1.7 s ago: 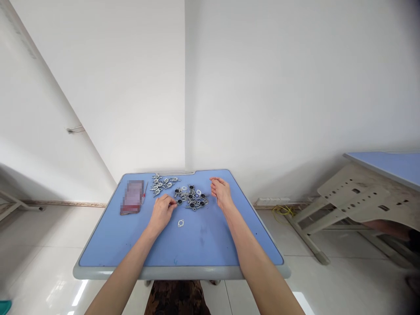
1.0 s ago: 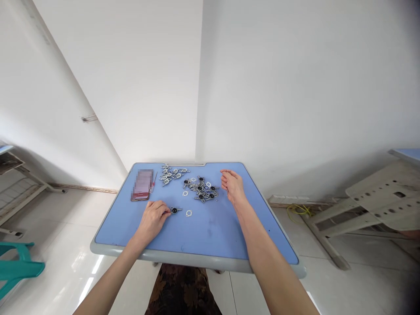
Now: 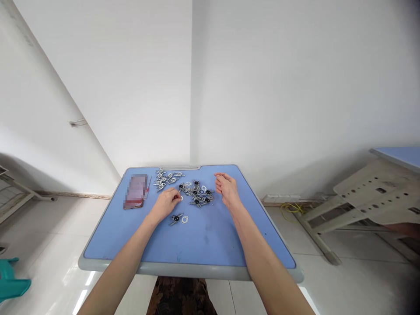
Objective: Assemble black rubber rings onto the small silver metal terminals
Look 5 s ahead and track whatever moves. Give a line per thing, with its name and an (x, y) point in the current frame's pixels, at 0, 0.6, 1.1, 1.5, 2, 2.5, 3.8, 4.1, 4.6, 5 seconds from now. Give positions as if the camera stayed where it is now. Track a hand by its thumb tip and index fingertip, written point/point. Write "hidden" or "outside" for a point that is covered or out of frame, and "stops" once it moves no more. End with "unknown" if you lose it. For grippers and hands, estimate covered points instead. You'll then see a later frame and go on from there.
silver metal terminal with black center: (176, 219) (176, 219) (176, 219) (176, 219) (176, 219) (176, 219) (176, 219) (175, 222) (178, 229) (179, 215)
white plastic ring: (184, 220) (184, 220) (184, 220) (184, 220) (184, 220) (184, 220) (184, 220) (184, 220) (184, 220) (178, 208)
left hand: (179, 199)/(180, 201) (176, 200)/(178, 202) (177, 201)/(179, 202) (177, 201)/(180, 202) (178, 201)/(180, 202) (182, 203)/(183, 206) (173, 218)/(178, 209) (173, 229)/(182, 216) (179, 235)/(182, 227) (181, 220)/(185, 212)
right hand: (215, 178)/(216, 176) (209, 181)/(209, 179) (208, 181)/(207, 180) (204, 187)/(201, 187) (209, 188)/(210, 190) (204, 194)/(202, 196) (197, 185)/(199, 187) (197, 188)/(198, 187) stops

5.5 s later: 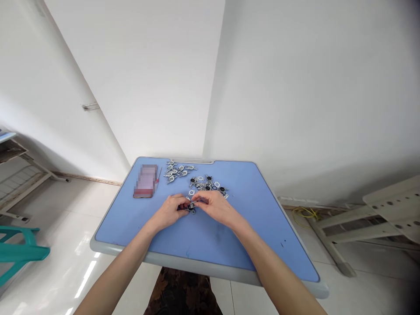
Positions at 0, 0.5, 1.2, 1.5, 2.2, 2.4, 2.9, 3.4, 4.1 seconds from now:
left hand: (187, 211)/(192, 209) (190, 210)/(194, 208) (187, 199)/(190, 201) (187, 199)/(190, 197) (185, 210)/(190, 204) (185, 210)/(191, 206) (185, 208)/(191, 207) (188, 209)/(192, 207) (179, 198)/(184, 196)
right hand: (197, 203)/(192, 204) (198, 204)/(194, 207) (194, 200)/(193, 204) (194, 199)/(193, 202) (197, 204)/(193, 207) (198, 204)/(195, 208) (198, 204)/(196, 208) (195, 206)/(195, 209) (203, 210)/(200, 211)

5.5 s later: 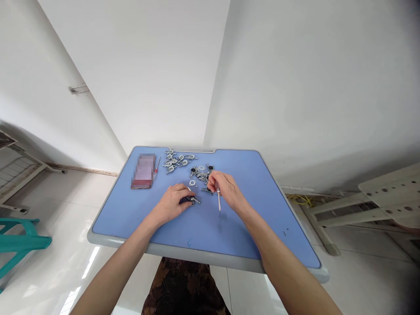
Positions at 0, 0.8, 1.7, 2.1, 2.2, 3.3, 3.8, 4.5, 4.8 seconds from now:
small thin screwdriver: (219, 199) (201, 200) (205, 195) hidden hidden (196, 193) (197, 195) (198, 194) (203, 188)
left hand: (192, 202)/(197, 196) (191, 202)/(194, 200) (192, 203)/(196, 198) (191, 201)/(195, 199) (191, 201)/(195, 199) (193, 201)/(196, 201) (193, 201)/(195, 200) (190, 202)/(195, 198) (183, 201)/(191, 196)
right hand: (212, 171)/(216, 185) (198, 192)/(197, 196) (207, 188)/(203, 190) (201, 201)/(205, 206) (201, 202)/(205, 208) (200, 189)/(195, 190) (200, 189)/(195, 190) (200, 188)/(195, 189) (207, 181)/(203, 180)

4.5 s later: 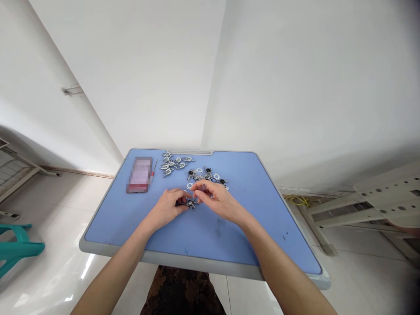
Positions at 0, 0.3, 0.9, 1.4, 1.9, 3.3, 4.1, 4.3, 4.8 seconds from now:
small thin screwdriver: (196, 198) (201, 192) (197, 199) (200, 201) (201, 200) (209, 198) hidden hidden hidden
left hand: (188, 206)/(192, 202) (180, 205)/(188, 199) (187, 203)/(191, 202) (186, 204)/(193, 200) (183, 201)/(191, 196) (177, 191)/(180, 191) (176, 189)/(181, 189) stops
right hand: (197, 192)/(192, 192) (204, 184)/(200, 184) (198, 190)/(194, 189) (199, 195)/(193, 196) (201, 192)/(197, 194) (203, 185)/(202, 190) (202, 198)/(200, 197) (202, 201)/(201, 194) (210, 198)/(205, 196)

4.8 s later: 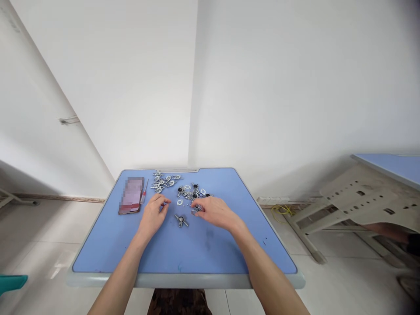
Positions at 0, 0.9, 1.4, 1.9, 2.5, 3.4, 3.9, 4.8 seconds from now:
white plastic ring: hidden (178, 209) (181, 217) (180, 219) (181, 219) (180, 217) (183, 218) (180, 226)
small thin screwdriver: hidden (196, 224) (205, 230) (208, 236) (203, 232) (198, 227) (205, 228) (206, 243)
left hand: (165, 204)/(171, 203) (178, 208)/(179, 211) (176, 216)/(178, 222) (174, 213)/(182, 213) (175, 215)/(185, 216) (179, 221)/(185, 213) (182, 220)/(184, 216) (180, 226)/(183, 226)
right hand: (197, 212)/(193, 210) (178, 207)/(183, 207) (185, 216)/(186, 219) (188, 224)/(190, 227) (187, 223)/(189, 227) (184, 214)/(187, 219) (190, 220)/(190, 221) (190, 229)/(191, 231)

